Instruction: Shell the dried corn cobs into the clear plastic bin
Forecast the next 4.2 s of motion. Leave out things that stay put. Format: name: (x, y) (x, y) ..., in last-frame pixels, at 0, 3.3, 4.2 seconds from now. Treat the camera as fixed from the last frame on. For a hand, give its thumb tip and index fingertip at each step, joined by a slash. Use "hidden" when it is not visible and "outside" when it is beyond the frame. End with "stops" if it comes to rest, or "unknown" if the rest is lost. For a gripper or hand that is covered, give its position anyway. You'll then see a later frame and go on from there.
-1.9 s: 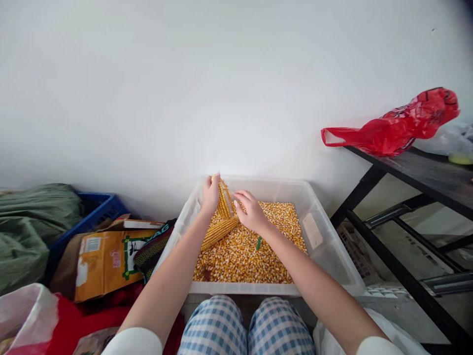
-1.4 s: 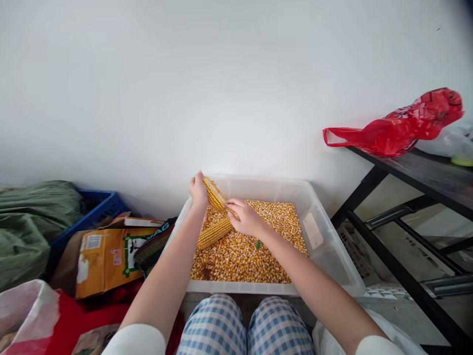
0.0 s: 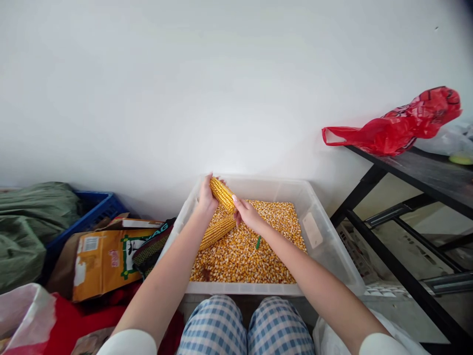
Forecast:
dried yellow corn cob: (222, 194) (233, 204) (236, 210)
right hand: (235, 199)/(231, 208) (239, 198)/(231, 199) (241, 197)/(232, 204)

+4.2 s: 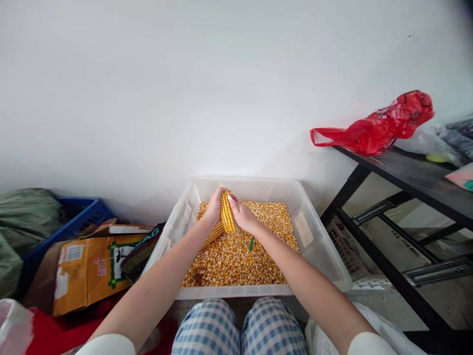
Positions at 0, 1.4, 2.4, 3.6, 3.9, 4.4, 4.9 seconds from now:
dried yellow corn cob: (228, 212) (251, 202) (255, 205) (257, 206) (255, 207) (258, 207) (246, 204)
left hand: (227, 189)/(231, 193) (252, 204)/(252, 194) (260, 220)/(260, 207) (260, 221)/(258, 212) (253, 221)/(251, 208) (262, 224)/(260, 211) (256, 212)/(254, 206)

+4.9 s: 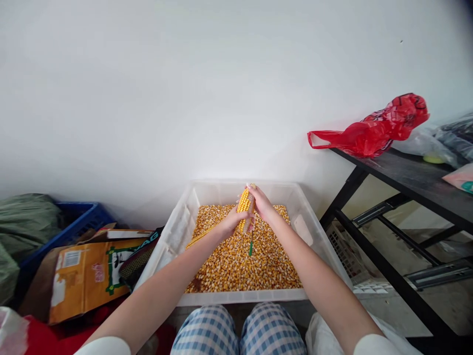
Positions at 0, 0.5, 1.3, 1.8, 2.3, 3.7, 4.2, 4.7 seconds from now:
dried yellow corn cob: (244, 208) (244, 208) (249, 203) (256, 209) (256, 207) (254, 208) (253, 209) (252, 204)
left hand: (254, 215)/(253, 209) (249, 213)/(255, 211) (250, 217)/(246, 206) (258, 222)/(254, 209) (262, 224)/(255, 211) (261, 224)/(254, 211) (258, 226)/(255, 215) (262, 222)/(257, 216)
right hand: (250, 186)/(246, 189) (251, 185)/(245, 185) (265, 179)/(256, 188) (280, 179)/(269, 192) (281, 182)/(268, 188) (273, 184)/(260, 194) (272, 185)/(262, 194) (276, 181)/(265, 191)

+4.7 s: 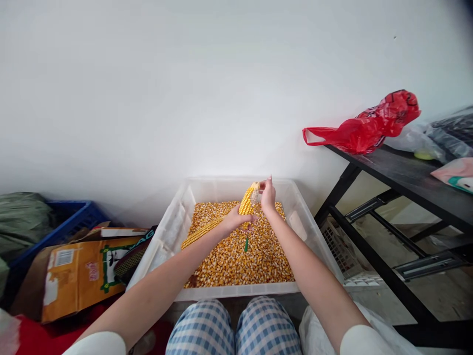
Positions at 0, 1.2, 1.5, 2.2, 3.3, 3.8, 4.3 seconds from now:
left hand: (257, 218)/(252, 213) (256, 220)/(249, 210) (253, 224)/(245, 212) (247, 223)/(244, 211) (250, 222)/(243, 211) (259, 221)/(255, 212) (247, 222)/(242, 210)

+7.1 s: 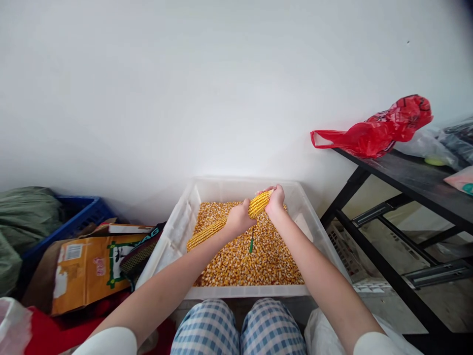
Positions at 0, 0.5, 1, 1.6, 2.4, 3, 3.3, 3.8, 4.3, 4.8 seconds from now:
dried yellow corn cob: (256, 205) (258, 203) (257, 206) (255, 203) (256, 204) (255, 201) (250, 199) stops
left hand: (253, 220)/(250, 209) (266, 222)/(263, 214) (256, 222)/(250, 210) (258, 222)/(252, 211) (250, 218)/(247, 209) (263, 219)/(256, 210) (260, 214)/(254, 205) (256, 216)/(254, 208) stops
right hand: (277, 185)/(270, 190) (281, 181)/(271, 188) (278, 188)/(266, 190) (273, 181)/(262, 186) unknown

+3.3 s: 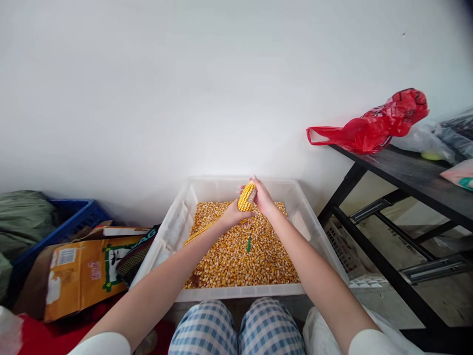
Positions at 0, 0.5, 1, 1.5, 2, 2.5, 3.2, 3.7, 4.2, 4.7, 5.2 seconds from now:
right hand: (256, 178)/(251, 181) (248, 184)/(251, 174) (250, 181)/(250, 170) (248, 185)/(250, 171) (247, 185)/(250, 177) (251, 181)/(250, 175) (251, 182)/(251, 173) (250, 183)/(251, 174) (248, 186)/(249, 177) (246, 191)/(250, 176) (244, 194)/(252, 174)

